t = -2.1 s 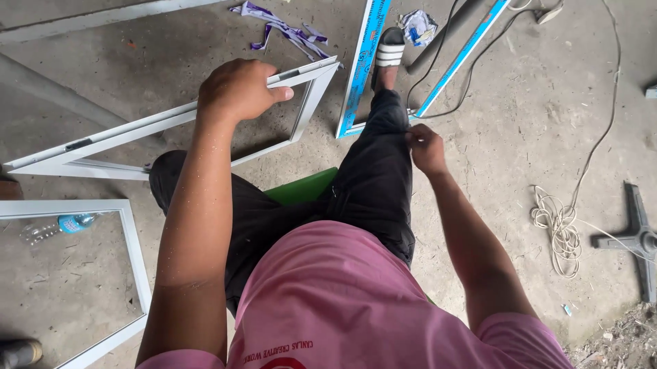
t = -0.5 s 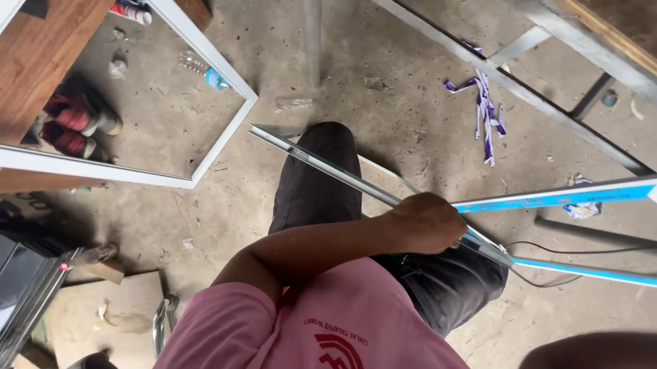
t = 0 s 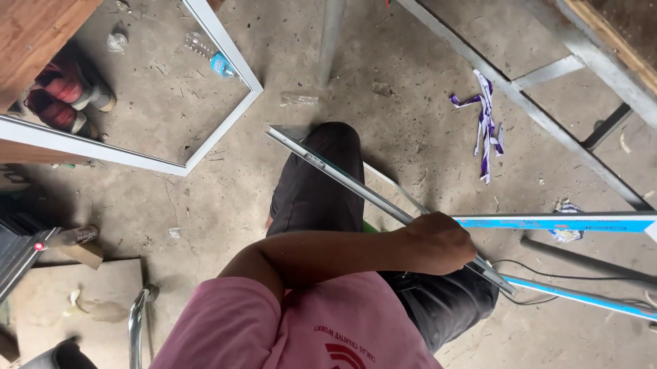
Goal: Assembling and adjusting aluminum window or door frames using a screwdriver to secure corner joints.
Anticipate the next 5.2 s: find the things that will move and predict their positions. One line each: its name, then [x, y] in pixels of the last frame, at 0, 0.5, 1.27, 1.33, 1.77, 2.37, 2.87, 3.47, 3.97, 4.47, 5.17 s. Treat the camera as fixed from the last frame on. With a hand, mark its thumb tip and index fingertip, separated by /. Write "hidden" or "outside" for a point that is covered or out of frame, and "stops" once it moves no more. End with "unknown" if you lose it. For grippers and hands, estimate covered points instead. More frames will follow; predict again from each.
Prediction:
rectangular aluminum window frame: [385, 206] [382, 153] [482, 203] [487, 214] [485, 237] [497, 257] [484, 252] [483, 253] [503, 273] [505, 281] [498, 279]
dark metal hand file: hidden outside [562, 367] [559, 366] [543, 359] [590, 339] [518, 250] [518, 258] [523, 268] [522, 271] [539, 269]
left hand: [457, 265]/[447, 258] [423, 198]/[422, 187] [458, 192]/[451, 169] [457, 201]/[452, 178] [421, 198]/[432, 179] [414, 226]/[426, 204] [416, 230]/[426, 208] [421, 233]/[426, 217] [418, 236]/[418, 222] [415, 239]/[415, 228] [407, 240]/[418, 224]

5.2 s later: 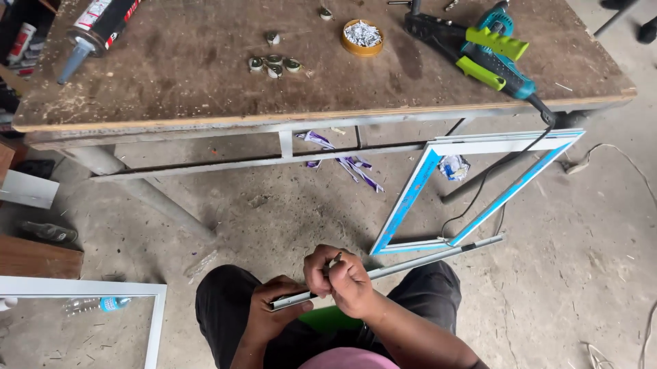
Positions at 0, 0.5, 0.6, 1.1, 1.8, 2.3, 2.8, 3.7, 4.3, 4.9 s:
rectangular aluminum window frame: [388, 271] [390, 269] [391, 266] [380, 272] [374, 276] [367, 276] [366, 276] [377, 276] [367, 274] [370, 281]
dark metal hand file: [328, 271] [339, 270] [343, 273] [342, 278] [341, 292] [340, 291] [325, 286] [332, 285] [346, 295] [337, 291]
right hand: [339, 267]/[322, 287] [365, 262]/[339, 279] [374, 269]/[343, 283] [385, 272]/[344, 284] [374, 298]/[350, 303] [378, 296]/[340, 301] [357, 286]/[327, 296] [365, 278]/[349, 291] [385, 307]/[354, 313] [377, 291]/[343, 306]

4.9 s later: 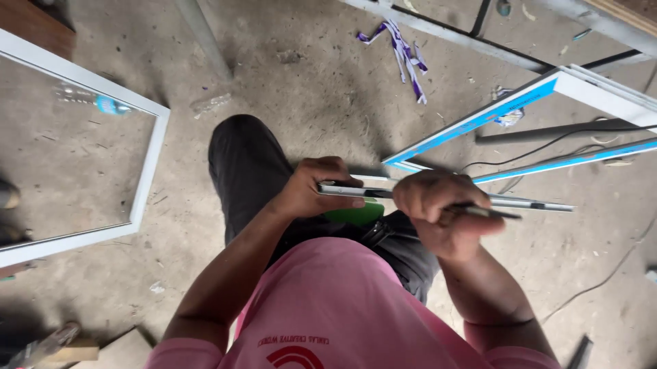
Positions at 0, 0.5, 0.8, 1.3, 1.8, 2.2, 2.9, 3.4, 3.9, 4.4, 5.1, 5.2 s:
rectangular aluminum window frame: [441, 198] [446, 194] [441, 194] [431, 199] [431, 194] [430, 194] [444, 194] [438, 192] stops
dark metal hand file: [436, 204] [442, 201] [474, 216] [528, 224] [440, 206] [430, 213] [589, 159] [656, 195] [460, 212] [465, 213] [449, 215] [444, 215]
left hand: [363, 202]/[360, 188] [364, 204]/[363, 182] [359, 203]/[360, 181] [360, 218]/[356, 201] [363, 216]/[360, 199] [362, 217]/[361, 195] [356, 212]/[357, 189] [358, 206]/[360, 188] [364, 203]/[362, 184] [370, 206]/[366, 187] [367, 213]/[366, 192] [367, 213]/[366, 192]
right hand: [510, 229]/[428, 221] [503, 223]/[434, 217] [560, 254]/[464, 234] [609, 307]/[584, 259] [539, 244]/[493, 249] [513, 242]/[479, 267] [557, 231]/[619, 239] outside/[625, 215] [585, 261]/[495, 250] [554, 256]/[486, 238] [513, 242]/[450, 237] [509, 248]/[442, 238]

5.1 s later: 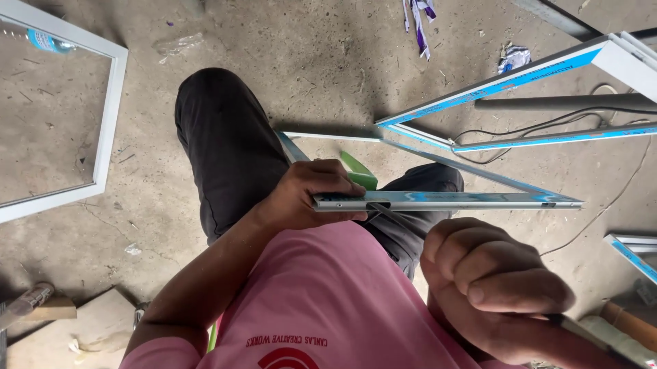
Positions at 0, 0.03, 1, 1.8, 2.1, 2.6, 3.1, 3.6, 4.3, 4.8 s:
rectangular aluminum window frame: [447, 200] [445, 199] [434, 202] [438, 199] [436, 196] [432, 204] [436, 203] [438, 196] [442, 203] [442, 196]
dark metal hand file: [483, 277] [475, 273] [492, 282] [482, 269] [468, 264] [472, 281] [460, 258] [454, 260] [530, 269] [508, 244]
right hand: [582, 354]/[477, 298] [573, 358]/[466, 296] [589, 353]/[472, 288] [597, 353]/[508, 291] [553, 319]/[481, 268] [526, 324]/[472, 276] [512, 299]/[452, 256] [516, 318]/[454, 267] outside/[592, 367] [589, 310]/[598, 303]

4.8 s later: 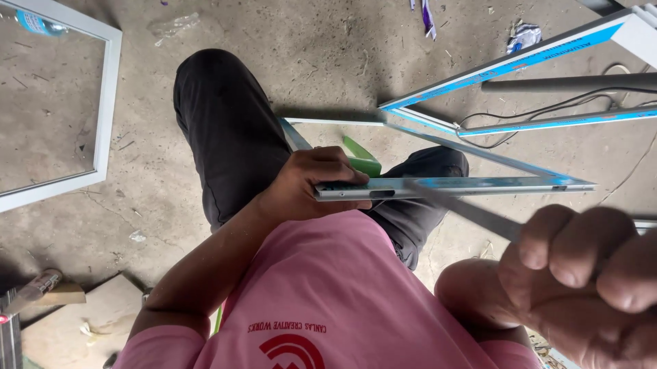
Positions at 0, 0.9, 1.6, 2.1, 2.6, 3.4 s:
rectangular aluminum window frame: [452, 187] [446, 181] [442, 181] [456, 191] [472, 188] [473, 186]
dark metal hand file: [524, 237] [456, 243] [429, 232] [576, 260] [628, 289] [508, 234]
left hand: [368, 207]/[366, 185] [369, 205]/[368, 180] [370, 205]/[366, 181] [372, 204]/[368, 183] [381, 194]/[377, 173] [381, 189]/[376, 168]
right hand: [608, 306]/[619, 300] [475, 315]/[535, 315] [457, 274]/[461, 285] [615, 308]/[621, 301] outside/[652, 290] [531, 236]/[499, 223]

